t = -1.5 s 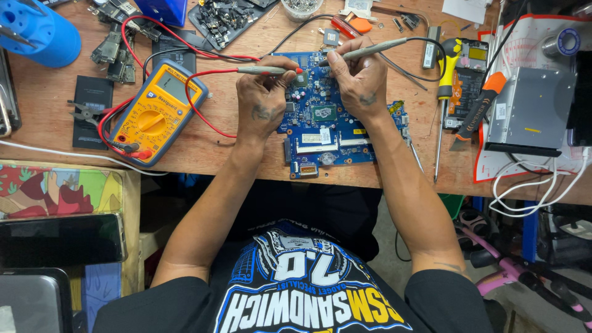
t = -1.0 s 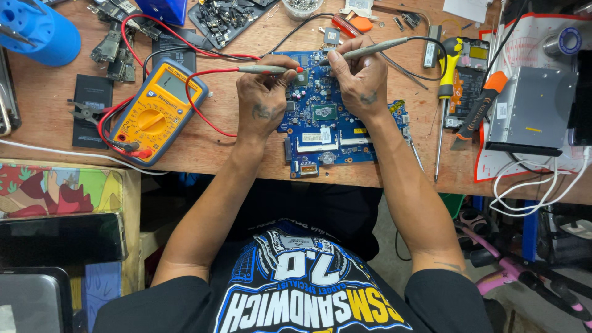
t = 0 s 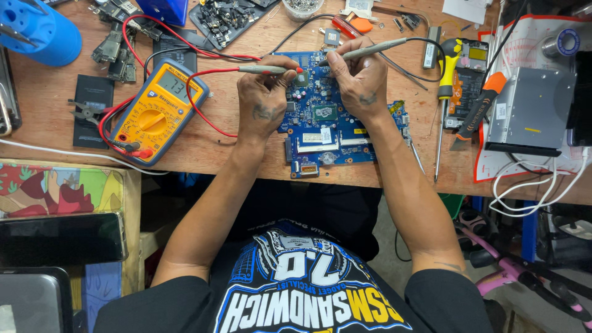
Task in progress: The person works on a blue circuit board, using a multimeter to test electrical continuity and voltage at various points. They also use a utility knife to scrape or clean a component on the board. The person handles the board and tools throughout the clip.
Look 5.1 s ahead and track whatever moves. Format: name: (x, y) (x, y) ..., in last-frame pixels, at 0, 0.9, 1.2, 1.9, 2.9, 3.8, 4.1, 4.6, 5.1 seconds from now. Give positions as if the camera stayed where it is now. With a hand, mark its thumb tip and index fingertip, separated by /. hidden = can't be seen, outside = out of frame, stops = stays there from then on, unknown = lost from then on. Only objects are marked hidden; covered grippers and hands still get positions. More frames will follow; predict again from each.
grey multimeter probe with red tip and lead: (268, 69) (269, 70) (270, 70) (268, 67) (241, 100) (246, 103) stops
grey multimeter probe with black tip and lead: (368, 50) (368, 50) (369, 50) (370, 50) (348, 62) (339, 68) stops
left hand: (300, 63)/(302, 60) (301, 66)/(302, 61) (300, 66)/(302, 60) (297, 66)/(297, 63) (263, 93)/(265, 87) (271, 93)/(267, 93) stops
right hand: (330, 54)/(337, 56) (331, 53)/(337, 56) (332, 53)/(337, 57) (332, 53)/(339, 55) (310, 74)/(308, 66) (305, 73)/(308, 74) (303, 75)/(306, 74) stops

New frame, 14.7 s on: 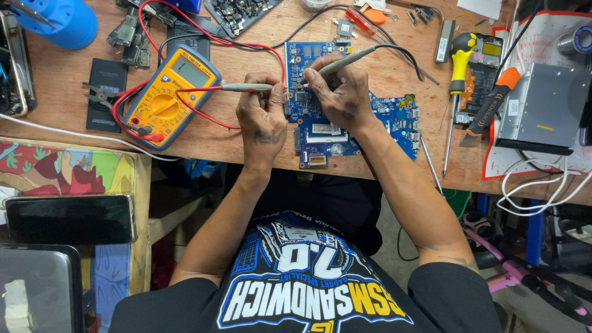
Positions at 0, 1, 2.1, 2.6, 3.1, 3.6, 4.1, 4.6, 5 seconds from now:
grey multimeter probe with red tip and lead: (252, 87) (251, 86) (248, 92) (246, 119) (260, 126) (262, 129) (283, 135) (294, 138) (290, 146)
grey multimeter probe with black tip and lead: (341, 63) (341, 62) (390, 58) (460, 108) (392, 157) (400, 150) (422, 141) (408, 138) (401, 137)
left hand: (281, 84)/(278, 86) (280, 83)/(279, 87) (281, 86)/(278, 86) (278, 119)/(277, 115) (298, 122)/(291, 118) (298, 121)/(294, 115) (313, 120)/(305, 106) (323, 122)/(316, 113) (315, 127)/(311, 123)
right hand: (307, 73)/(311, 72) (307, 73)/(311, 71) (349, 61)/(348, 50) (450, 110)/(434, 109) (367, 137)/(379, 134) (372, 135)/(368, 125) (405, 120)/(403, 109) (381, 119)/(391, 121) (375, 119)/(385, 121)

